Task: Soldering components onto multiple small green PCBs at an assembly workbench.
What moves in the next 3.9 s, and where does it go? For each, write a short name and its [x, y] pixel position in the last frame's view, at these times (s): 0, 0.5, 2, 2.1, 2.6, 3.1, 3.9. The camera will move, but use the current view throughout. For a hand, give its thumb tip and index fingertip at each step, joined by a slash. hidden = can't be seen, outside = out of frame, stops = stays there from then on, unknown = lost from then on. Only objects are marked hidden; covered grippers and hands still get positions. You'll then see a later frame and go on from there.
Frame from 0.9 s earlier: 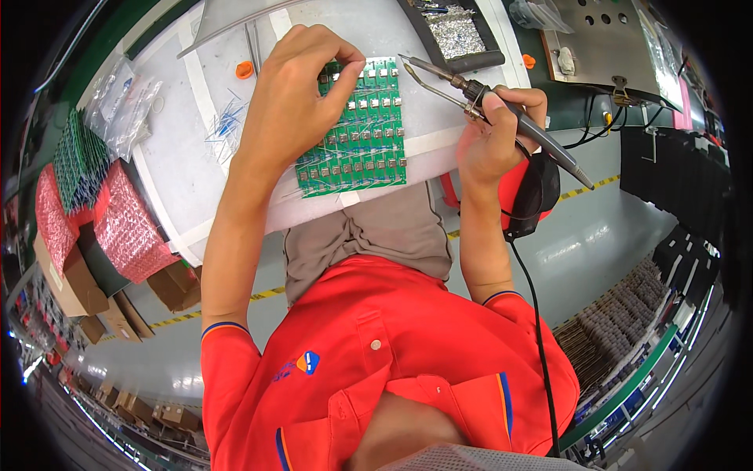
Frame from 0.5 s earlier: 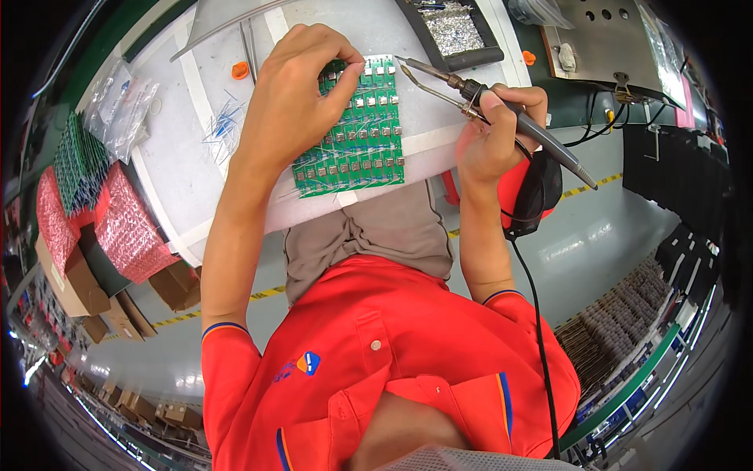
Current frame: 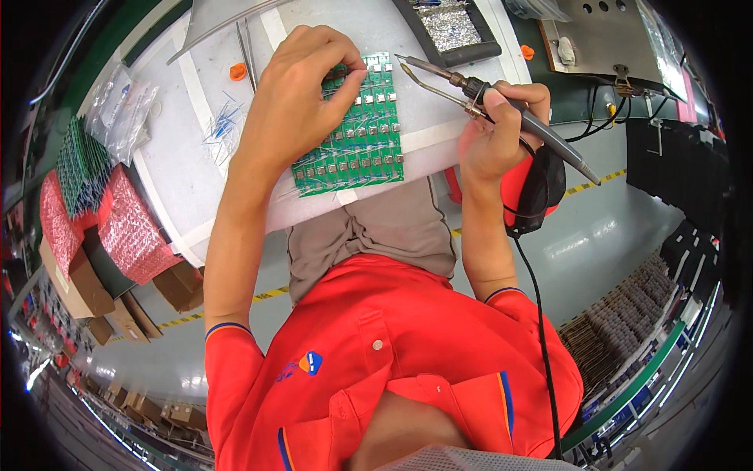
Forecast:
soldering iron with solder feed tube: [501, 104] [497, 115] [512, 96] [512, 92] [510, 83] [512, 84] [520, 74]
left hand: [356, 74]/[350, 70] [370, 83]/[365, 78] [364, 85]/[356, 79] [341, 82]/[336, 76] [358, 183]/[367, 147] [363, 176]/[371, 155] [283, 116]/[282, 87]
right hand: [496, 94]/[507, 94] [481, 105]/[494, 106] [506, 88]/[514, 89] [508, 84]/[516, 84] [506, 73]/[511, 68] [508, 79]/[514, 73] [548, 89]/[532, 68]

